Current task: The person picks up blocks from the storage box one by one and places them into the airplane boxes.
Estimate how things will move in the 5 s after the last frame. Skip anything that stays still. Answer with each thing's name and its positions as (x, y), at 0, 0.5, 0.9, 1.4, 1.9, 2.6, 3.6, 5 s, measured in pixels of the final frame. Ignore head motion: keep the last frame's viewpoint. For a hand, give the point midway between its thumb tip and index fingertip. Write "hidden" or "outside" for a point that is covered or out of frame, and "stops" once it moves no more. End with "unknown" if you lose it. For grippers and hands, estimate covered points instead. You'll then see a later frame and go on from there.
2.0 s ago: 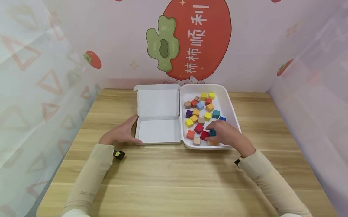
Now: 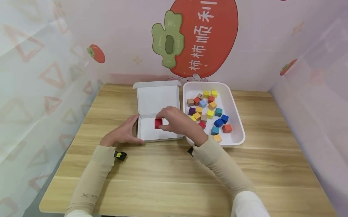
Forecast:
red cube block: (158, 124) (143, 119) stops
red cube block: (202, 125) (202, 125) (202, 125) (202, 125) (202, 125) (202, 125) (202, 127) (157, 120)
right hand: (156, 126) (143, 119) (141, 120) (144, 119) (161, 114) (203, 124) (202, 129) (157, 121)

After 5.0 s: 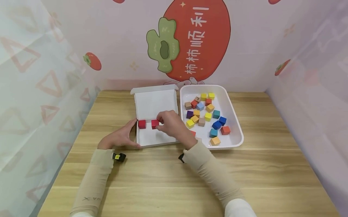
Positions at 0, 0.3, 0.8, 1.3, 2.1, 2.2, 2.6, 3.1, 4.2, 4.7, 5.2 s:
red cube block: (155, 124) (150, 123) stops
plain wooden cube block: (198, 141) (198, 141) (198, 141) (198, 141) (198, 141) (198, 141) (198, 141) (198, 141) (173, 128) (148, 129) (144, 130)
right hand: (155, 125) (152, 125) (150, 124) (152, 123) (197, 125) (202, 126) (201, 140) (200, 143) (175, 130) (150, 131) (145, 133)

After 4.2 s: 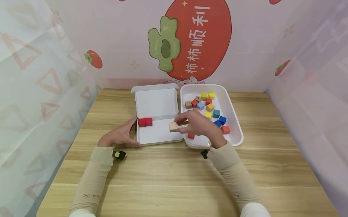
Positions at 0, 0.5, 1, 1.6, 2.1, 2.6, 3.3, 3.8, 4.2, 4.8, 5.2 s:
plain wooden cube block: (173, 127) (149, 128) (144, 129) stops
orange-red cube block: (191, 136) (191, 136) (191, 136) (191, 136) (191, 136) (191, 136) (192, 134) (193, 127) (184, 123) (148, 131) (143, 133)
right hand: (175, 128) (150, 129) (145, 132) (145, 129) (153, 128) (190, 125) (193, 136) (194, 129) (185, 126) (150, 133) (145, 134)

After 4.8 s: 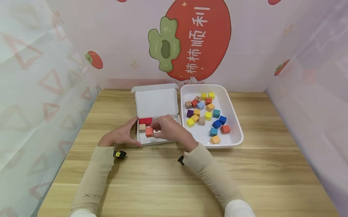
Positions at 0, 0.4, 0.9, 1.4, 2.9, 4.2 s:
orange-red cube block: (149, 131) (144, 133) stops
teal cube block: (214, 131) (214, 131) (214, 131) (214, 131) (214, 131) (208, 127)
right hand: (151, 133) (146, 134) (145, 134) (151, 132) (218, 134) (211, 129)

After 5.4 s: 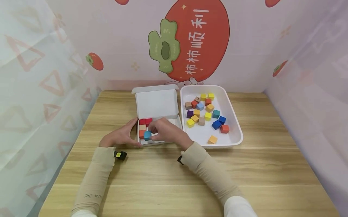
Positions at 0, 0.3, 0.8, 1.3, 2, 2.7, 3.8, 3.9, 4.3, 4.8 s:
yellow-orange cube block: (213, 140) (213, 140) (213, 140) (213, 140) (213, 140) (213, 140) (206, 130) (204, 128) (192, 124) (172, 124)
right hand: (148, 137) (146, 140) (145, 141) (146, 141) (187, 130) (216, 136) (207, 133) (205, 131) (192, 127) (171, 126)

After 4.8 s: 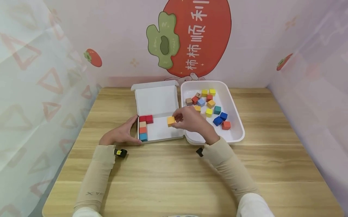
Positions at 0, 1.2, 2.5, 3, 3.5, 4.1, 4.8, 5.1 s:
yellow-orange cube block: (171, 121) (150, 124) stops
plain wooden cube block: (202, 118) (202, 118) (202, 118) (202, 117) (202, 118) (189, 115) (155, 127) (150, 129)
right hand: (171, 123) (151, 127) (207, 116) (203, 117) (203, 118) (190, 118) (155, 129) (150, 130)

